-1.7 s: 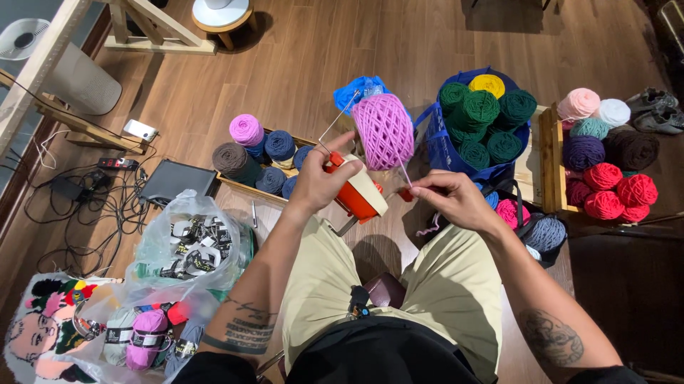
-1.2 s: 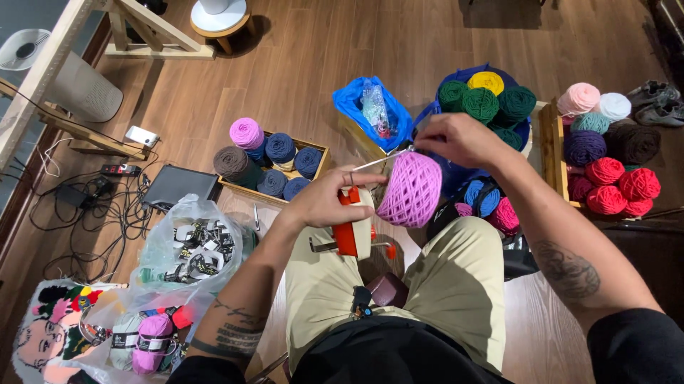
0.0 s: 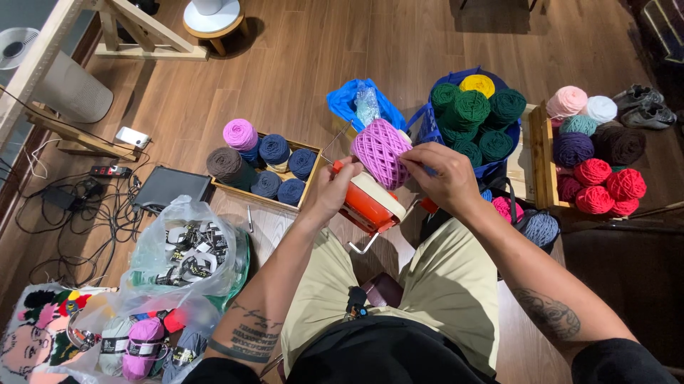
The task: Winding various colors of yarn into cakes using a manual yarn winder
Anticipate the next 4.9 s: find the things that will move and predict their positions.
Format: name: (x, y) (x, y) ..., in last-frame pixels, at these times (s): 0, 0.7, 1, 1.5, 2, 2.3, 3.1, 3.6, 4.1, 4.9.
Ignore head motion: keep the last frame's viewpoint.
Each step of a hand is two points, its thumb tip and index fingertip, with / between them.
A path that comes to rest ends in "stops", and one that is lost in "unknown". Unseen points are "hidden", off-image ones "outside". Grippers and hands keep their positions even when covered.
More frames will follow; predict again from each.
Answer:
cream and orange yarn winder: (370, 201) (376, 198) (379, 198) (379, 201) (372, 199) (373, 198) (369, 203) (338, 214) (329, 207) (308, 205)
pink yarn cake: (383, 154) (379, 138) (379, 138) (379, 140) (372, 138) (375, 138) (371, 144) (398, 185) (394, 200) (377, 205)
left hand: (361, 167)/(358, 159) (375, 172)/(353, 152) (378, 175)/(354, 153) (382, 182)/(361, 153) (384, 184)/(355, 150) (385, 183)/(358, 148) (380, 181)/(352, 155) (343, 193)/(365, 177) (337, 196)/(360, 183) (318, 190)/(334, 176)
right hand: (405, 161)/(402, 157) (404, 157)/(402, 153) (405, 156)/(406, 153) (405, 167)/(405, 161) (399, 161)/(400, 163) (396, 169)/(397, 168) (398, 168)/(410, 173) (432, 196)/(414, 118) (417, 236)/(384, 159) (393, 231)/(375, 177)

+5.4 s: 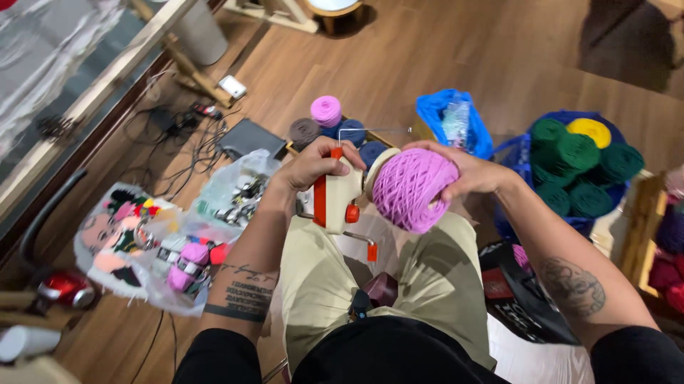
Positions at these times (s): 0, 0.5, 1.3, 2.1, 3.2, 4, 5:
cream and orange yarn winder: (338, 194) (271, 198) (239, 172) (216, 165) (175, 182) (132, 237) (171, 195)
pink yarn cake: (414, 189) (323, 169) (276, 147) (296, 125) (303, 118) stops
grey-blue yarn skein: (216, 293) (216, 293) (216, 293) (216, 293) hidden (228, 250) (162, 162)
black paper yarn label: (214, 293) (214, 293) (214, 293) (214, 293) hidden (227, 251) (168, 156)
left hand: (345, 174)/(363, 163) (266, 170)/(274, 160) (233, 156)/(235, 149) (189, 166)/(197, 163) (141, 197)/(158, 188) (106, 263)/(121, 254) (129, 195)/(147, 176)
right hand: (448, 207)/(407, 148) (346, 173)/(327, 146) (292, 154)/(281, 141) (298, 125)/(310, 131) (232, 114)/(230, 102) (231, 245)/(218, 229) (177, 151)/(149, 142)

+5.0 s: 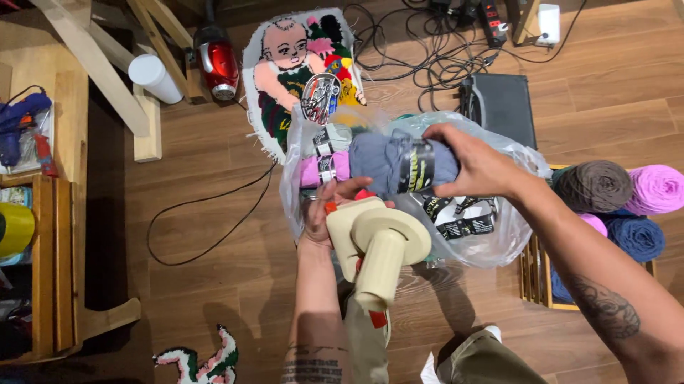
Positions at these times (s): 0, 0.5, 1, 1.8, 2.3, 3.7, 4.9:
cream and orange yarn winder: (369, 240) (417, 242) (434, 237) (397, 231) (421, 246) (577, 309) (636, 373)
grey-blue yarn skein: (403, 163) (414, 160) (435, 157) (433, 149) (488, 151) outside outside
black paper yarn label: (418, 165) (442, 173) hidden hidden hidden hidden hidden
left hand: (330, 182)/(372, 177) (378, 185)/(420, 165) (392, 178)/(427, 159) (354, 180)/(393, 156) (392, 183)/(441, 157) (587, 235)/(654, 232) outside
right hand: (440, 191)/(425, 134) (431, 203)/(434, 137) (445, 200)/(464, 134) (528, 183)/(537, 133) (637, 183)/(643, 151) outside outside

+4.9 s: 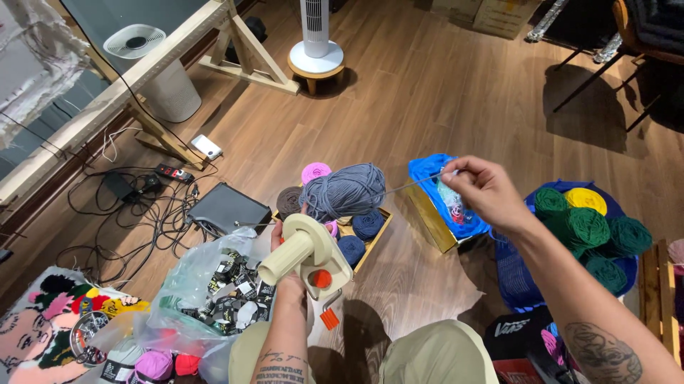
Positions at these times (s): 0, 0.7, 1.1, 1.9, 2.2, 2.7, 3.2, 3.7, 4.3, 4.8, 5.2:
cream and orange yarn winder: (312, 256) (382, 291) (439, 357) (445, 375) outside outside outside outside outside outside (340, 383)
grey-blue yarn skein: (344, 191) (462, 327) (462, 327) (462, 327) outside outside outside outside outside outside (438, 341)
left hand: (296, 209)/(322, 195) (356, 241)/(390, 238) (423, 289)/(460, 285) (413, 327)/(432, 321) (423, 370)/(441, 358) outside outside (388, 359)/(459, 341) (366, 369)/(436, 354) (343, 342)/(403, 316) (301, 333)/(363, 293)
right hand: (447, 178)/(447, 171) (549, 236)/(548, 235) (646, 271)/(641, 267) (515, 318)/(528, 308) (504, 344)/(545, 332) (517, 369)/(520, 328) outside/(550, 377) outside/(460, 375) (680, 377)/(648, 379) outside outside

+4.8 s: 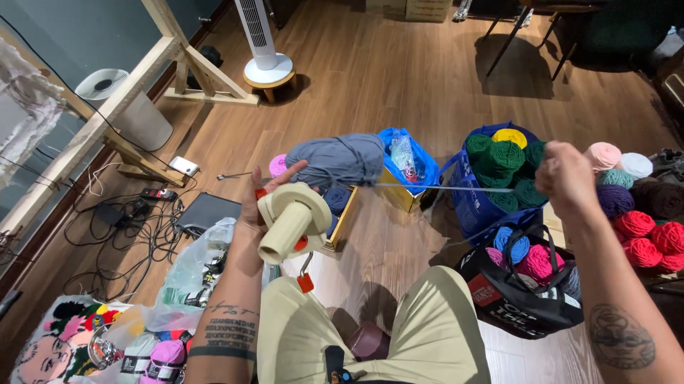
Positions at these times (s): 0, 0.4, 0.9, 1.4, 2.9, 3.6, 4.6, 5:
cream and orange yarn winder: (291, 219) (266, 211) (341, 193) (416, 223) (410, 275) (358, 302) (313, 316) (308, 311)
grey-blue yarn skein: (336, 161) (308, 149) (371, 159) hidden hidden (389, 257) stops
left hand: (253, 168)/(304, 164) (223, 164)/(274, 154) (310, 148)/(345, 155) (412, 155)/(446, 179) (429, 222)/(446, 238) (363, 249)/(379, 261) (320, 294)/(313, 279) (312, 289)/(303, 273)
right hand: (549, 146)/(559, 162) (540, 216)/(549, 223) (579, 143)/(578, 161) (470, 175)/(474, 186) (477, 242)/(482, 257) (520, 261)/(527, 282) (375, 322)/(370, 311) (378, 324)/(375, 313)

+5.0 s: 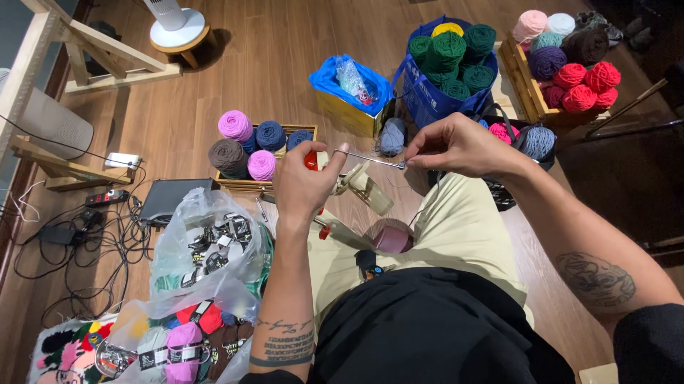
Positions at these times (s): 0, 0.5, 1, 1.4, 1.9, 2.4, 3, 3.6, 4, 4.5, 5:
cream and orange yarn winder: (344, 181) (345, 176) (345, 175) (346, 176) (346, 180) (345, 198) (353, 216) (365, 200) (380, 194) (369, 186) (374, 207)
left hand: (344, 155)/(327, 153) (349, 150)/(327, 148) (351, 150)/(327, 147) (353, 151)/(328, 146) (355, 149)/(327, 151) (347, 152)/(332, 165) (346, 163)/(355, 184) (333, 160)/(359, 177) (365, 174)/(373, 182) (351, 171)/(361, 160) (370, 193)/(379, 178)
right hand: (412, 168)/(407, 161) (413, 163)/(406, 157) (411, 161)/(409, 160) (411, 167)/(408, 162) (411, 166)/(402, 161) (404, 167)/(395, 165) (400, 141)/(400, 134) (423, 163)/(424, 162) (414, 151)/(426, 150) (434, 141)/(438, 147) (417, 160)/(419, 161)

